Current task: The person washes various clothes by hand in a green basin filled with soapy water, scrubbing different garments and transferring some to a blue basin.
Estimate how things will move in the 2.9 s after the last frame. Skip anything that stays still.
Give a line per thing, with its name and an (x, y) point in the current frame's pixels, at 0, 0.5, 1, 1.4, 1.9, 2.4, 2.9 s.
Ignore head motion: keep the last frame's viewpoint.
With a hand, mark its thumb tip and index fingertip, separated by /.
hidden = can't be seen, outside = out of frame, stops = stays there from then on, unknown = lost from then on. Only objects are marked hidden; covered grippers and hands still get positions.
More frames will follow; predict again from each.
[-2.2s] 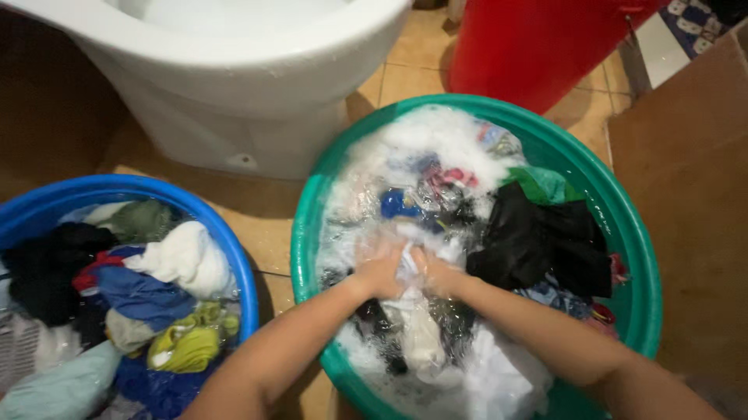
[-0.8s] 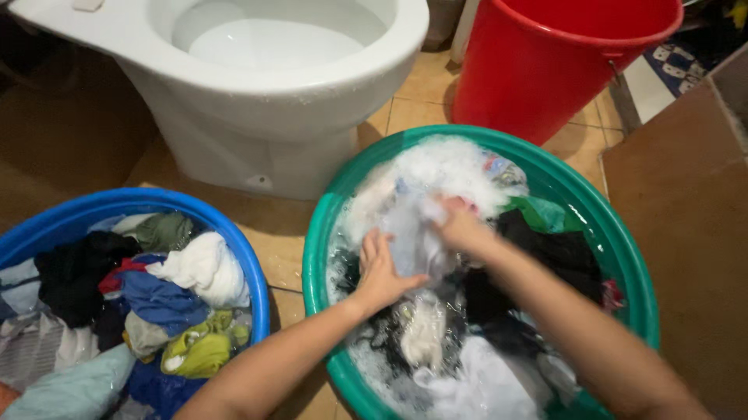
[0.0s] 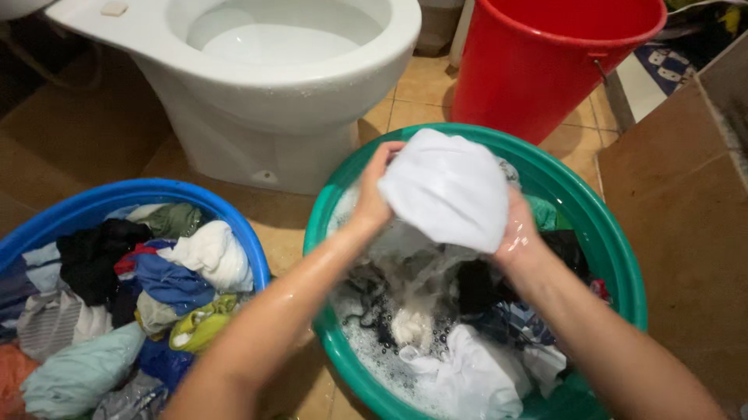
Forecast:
white garment: (446, 190) (443, 195) (419, 215) (366, 244) (128, 280) (153, 270) (169, 265)
small black garment: (368, 297) (368, 297) (368, 297) (368, 297) (368, 297) (367, 290) (394, 231)
left hand: (413, 166)/(411, 146) (433, 168)/(432, 150) (407, 189)/(432, 196) (383, 221)/(396, 229) (216, 278)/(178, 232) (227, 247)/(187, 220) (372, 227)/(376, 213)
right hand: (491, 177)/(462, 171) (491, 190)/(434, 192) (426, 208)/(433, 209) (366, 258)/(372, 250) (317, 280)/(315, 272) (372, 268)/(364, 259) (419, 230)/(411, 221)

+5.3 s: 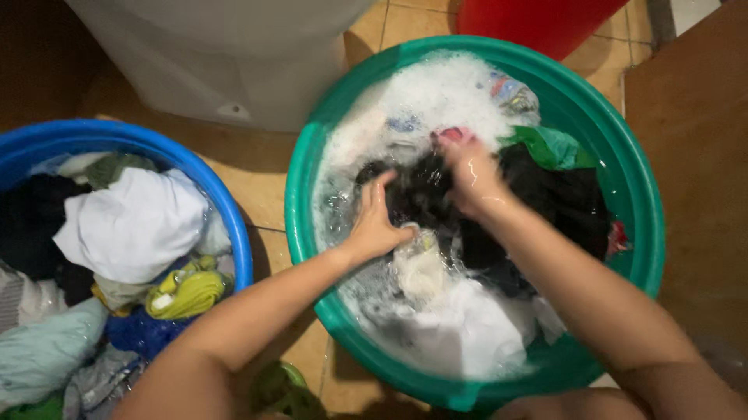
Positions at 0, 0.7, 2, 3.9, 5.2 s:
small black garment: (418, 192) (476, 165) (205, 247) (199, 258) (199, 258)
cream garment with black trim: (421, 268) (421, 268) (420, 265) (397, 184) (422, 250)
left hand: (412, 228)/(392, 176) (465, 147)/(433, 120) (254, 205)/(235, 184) (392, 183)/(385, 168) (469, 216)/(432, 215)
right hand: (448, 164)/(440, 153) (486, 157)/(478, 147) (403, 245)/(396, 220) (415, 187)/(413, 178) (447, 222)/(449, 203)

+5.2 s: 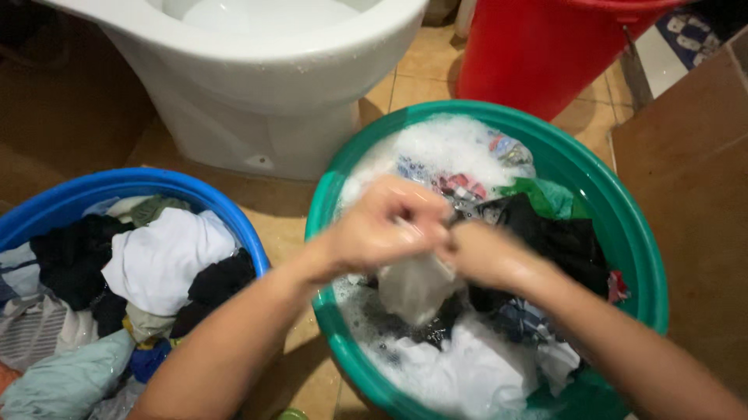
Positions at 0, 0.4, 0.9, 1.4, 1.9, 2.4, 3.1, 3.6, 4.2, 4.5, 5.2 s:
cream garment with black trim: (415, 278) (465, 172) (406, 217) (464, 173) (433, 231) (473, 192) (436, 190) (459, 178) (435, 208) (448, 208) (417, 249)
left hand: (436, 232)/(409, 234) (418, 224)/(390, 199) (383, 257)/(386, 247) (437, 177)/(444, 151) (409, 242)/(402, 222) (458, 182)/(447, 156) (441, 156)/(441, 141) (390, 165)/(420, 163) (432, 190)/(431, 183) (421, 161)/(450, 168) (415, 218)/(436, 230)
right hand: (433, 250)/(435, 234) (522, 247)/(538, 155) (418, 252)/(401, 226) (451, 189)/(455, 159) (424, 239)/(424, 235) (536, 164)/(514, 162) (481, 171)/(445, 168) (498, 153)/(458, 142) (458, 187)/(439, 186) (488, 171)/(460, 171) (409, 254)/(415, 240)

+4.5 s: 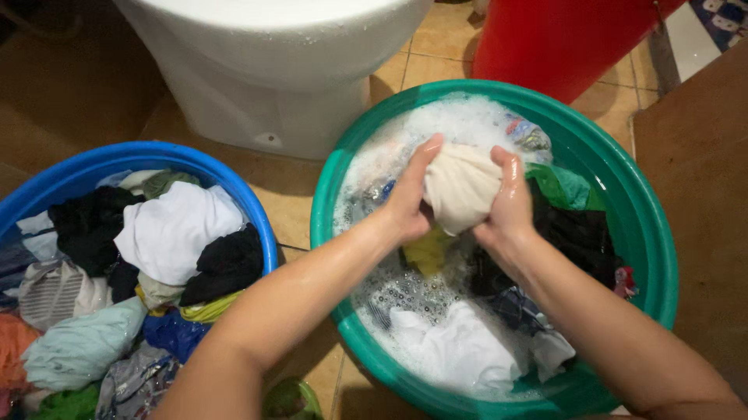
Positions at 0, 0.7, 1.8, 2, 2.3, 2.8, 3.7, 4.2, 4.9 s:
cream garment with black trim: (460, 187) (426, 228) (246, 234) (221, 235) stops
yellow garment with blue trim: (427, 251) hidden (434, 250) (448, 198) (420, 210) (420, 216) (425, 228) (452, 182) (431, 184)
left hand: (436, 136)/(465, 146) (426, 197)/(446, 209) (232, 215)/(216, 200) (260, 179)/(244, 168) (389, 210)/(386, 197) (404, 218)/(401, 209) (416, 246)/(390, 198) (432, 190)/(429, 152) (411, 153)/(419, 152)
right hand: (504, 149)/(475, 150) (419, 230)/(426, 217) (403, 222)/(416, 203) (436, 174)/(445, 166) (438, 192)/(441, 190) (426, 186)/(427, 179) (430, 202)/(430, 203) (479, 166)/(443, 178) (450, 161)/(437, 162)

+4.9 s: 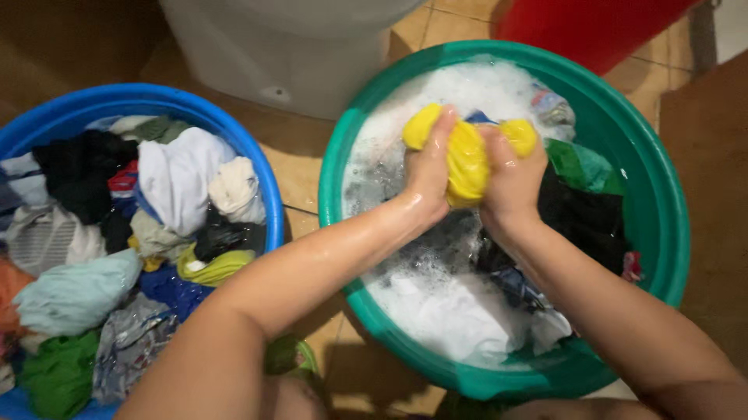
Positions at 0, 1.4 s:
yellow garment with blue trim: (465, 154) (195, 238)
left hand: (455, 116)/(462, 116) (255, 211)/(235, 175)
right hand: (497, 129)/(481, 129) (326, 279)/(303, 250)

